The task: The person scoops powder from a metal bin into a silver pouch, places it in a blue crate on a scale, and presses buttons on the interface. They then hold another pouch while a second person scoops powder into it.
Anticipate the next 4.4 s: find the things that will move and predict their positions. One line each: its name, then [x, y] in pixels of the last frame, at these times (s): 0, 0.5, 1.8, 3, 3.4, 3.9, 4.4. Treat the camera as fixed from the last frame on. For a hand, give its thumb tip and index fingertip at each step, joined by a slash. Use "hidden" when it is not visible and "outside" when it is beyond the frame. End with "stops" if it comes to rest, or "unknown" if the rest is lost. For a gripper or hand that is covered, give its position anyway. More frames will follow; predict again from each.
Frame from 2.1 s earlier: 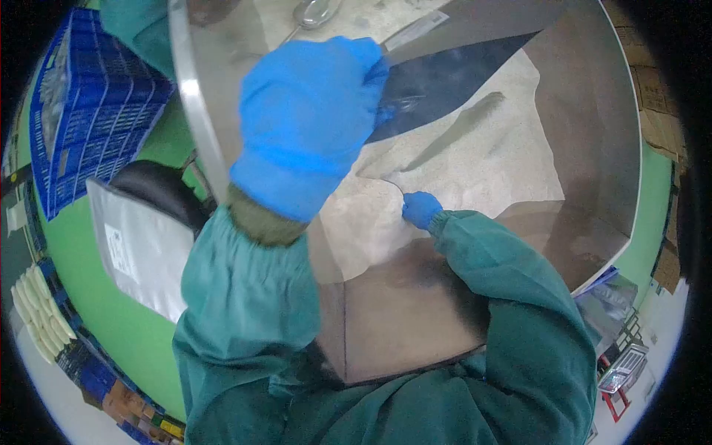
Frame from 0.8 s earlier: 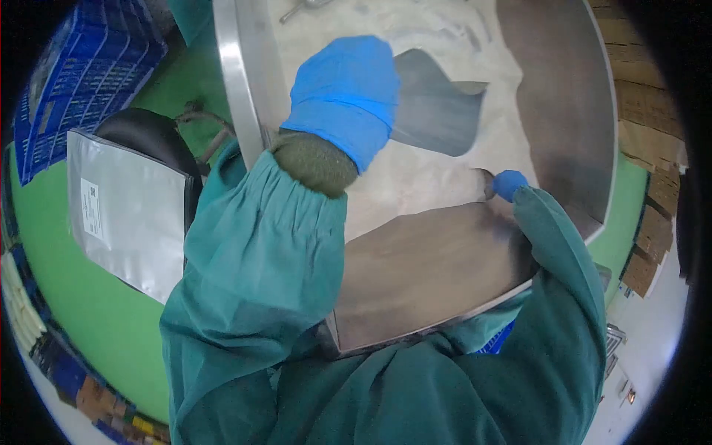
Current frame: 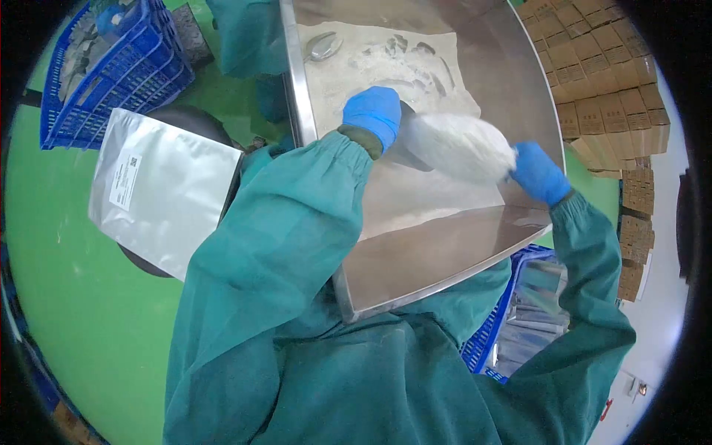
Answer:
metal scoop: [465, 148] [462, 149] [464, 189] hidden [403, 218] stops
silver foil pouch: [409, 147] [413, 118] [412, 131] [604, 352] [553, 312] [553, 317] [546, 319]
left hand: [392, 109]/[386, 111] [389, 99]/[383, 103] [394, 92]/[388, 95] [625, 346]/[621, 342] [552, 326]/[541, 319] [555, 348]/[547, 340] [536, 326]/[534, 322]
right hand: [501, 169]/[500, 171] [484, 155]/[488, 159] [519, 186]/[529, 191] [636, 344]/[636, 338] [581, 305]/[580, 304] [567, 305]/[568, 305] [570, 308]/[569, 308]

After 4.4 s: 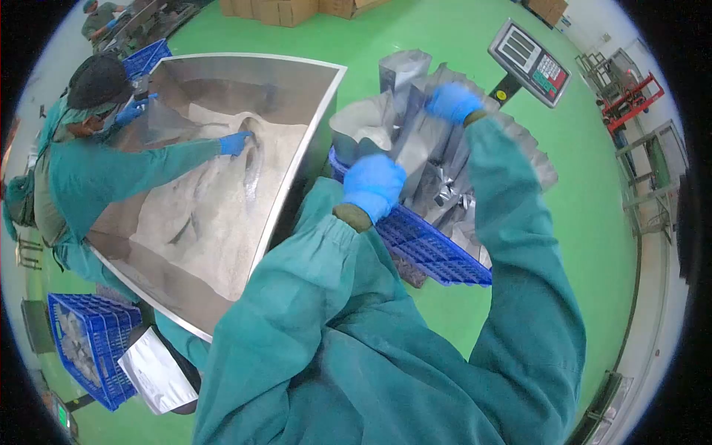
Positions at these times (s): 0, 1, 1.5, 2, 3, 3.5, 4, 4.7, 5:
metal scoop: [267, 246] [267, 246] [267, 246] [267, 246] [267, 246] [267, 246] [267, 246] [244, 267] [235, 275]
silver foil pouch: [421, 147] [412, 160] [412, 160] [412, 160] [412, 160] [412, 160] hidden hidden hidden
silver foil pouch: [158, 372] [158, 372] [158, 372] [158, 372] [149, 371] [152, 372] [131, 314] [156, 217] [159, 218]
left hand: [392, 178]/[386, 179] [371, 178]/[357, 180] [131, 297]/[129, 292] unknown
right hand: [425, 103]/[435, 101] [441, 108]/[443, 119] [291, 178]/[242, 201] unknown

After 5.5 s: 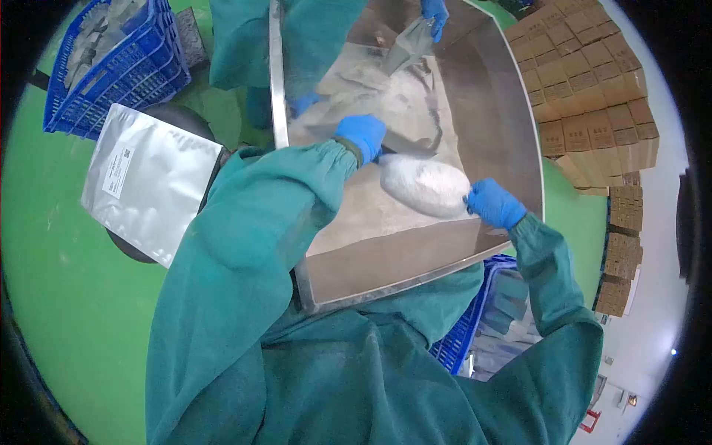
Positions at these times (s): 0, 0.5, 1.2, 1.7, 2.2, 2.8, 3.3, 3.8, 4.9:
metal scoop: [426, 186] [458, 148] [344, 226] [402, 143] [421, 154] [337, 232] [414, 135] [423, 217] hidden
silver foil pouch: [406, 147] [388, 119] [379, 138] [379, 166] [381, 124] [381, 130] [373, 148] [407, 152] [579, 411]
left hand: [381, 143]/[376, 135] [357, 116]/[354, 116] [359, 105]/[349, 106] [362, 111]/[357, 113] [354, 101]/[349, 106] [358, 103]/[351, 106] [357, 104]/[351, 107] [381, 112]/[377, 112] [597, 390]/[606, 386]
right hand: [460, 197]/[468, 206] [475, 163]/[480, 167] [375, 226]/[373, 223] [445, 159]/[451, 159] [425, 156]/[429, 159] [360, 223]/[364, 227] [453, 145]/[459, 161] [437, 180]/[451, 186] [624, 394]/[623, 390]

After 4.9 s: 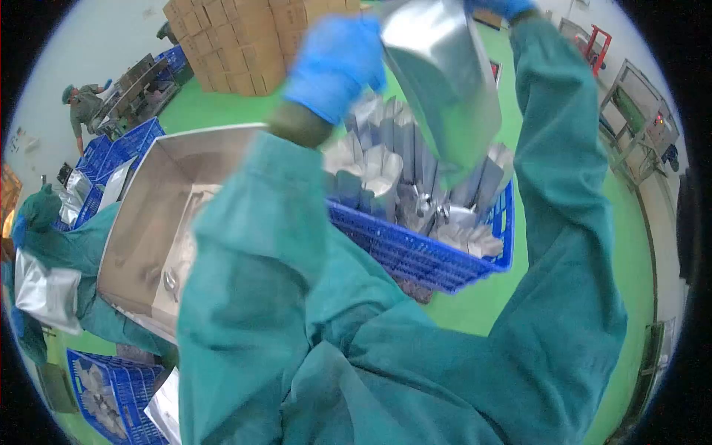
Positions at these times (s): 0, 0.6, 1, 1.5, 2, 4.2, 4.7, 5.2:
silver foil pouch: [443, 83] [421, 177] [415, 183] [415, 183] [412, 197] [416, 191] stops
left hand: [366, 76]/[363, 55] [407, 197]/[399, 204] [341, 183]/[326, 165] [197, 254]/[180, 239] [185, 290]/[175, 280] [166, 356]/[150, 346] unknown
right hand: outside [428, 139]/[439, 150] [466, 138]/[454, 146] [348, 185]/[303, 198] [388, 171]/[386, 172] [237, 286]/[246, 281] unknown

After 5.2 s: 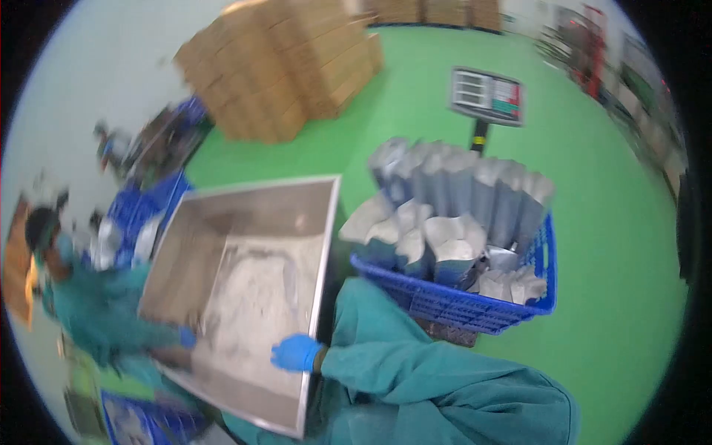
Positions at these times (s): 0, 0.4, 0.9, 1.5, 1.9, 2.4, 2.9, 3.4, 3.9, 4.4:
metal scoop: hidden [287, 351] [329, 323] [275, 353] [285, 301] [300, 237] [331, 297] [324, 377] [251, 330] [236, 284]
silver foil pouch: [214, 436] [190, 367] [206, 327] [208, 327] [205, 332] [210, 337] [206, 330] [212, 335] [265, 346] [244, 338]

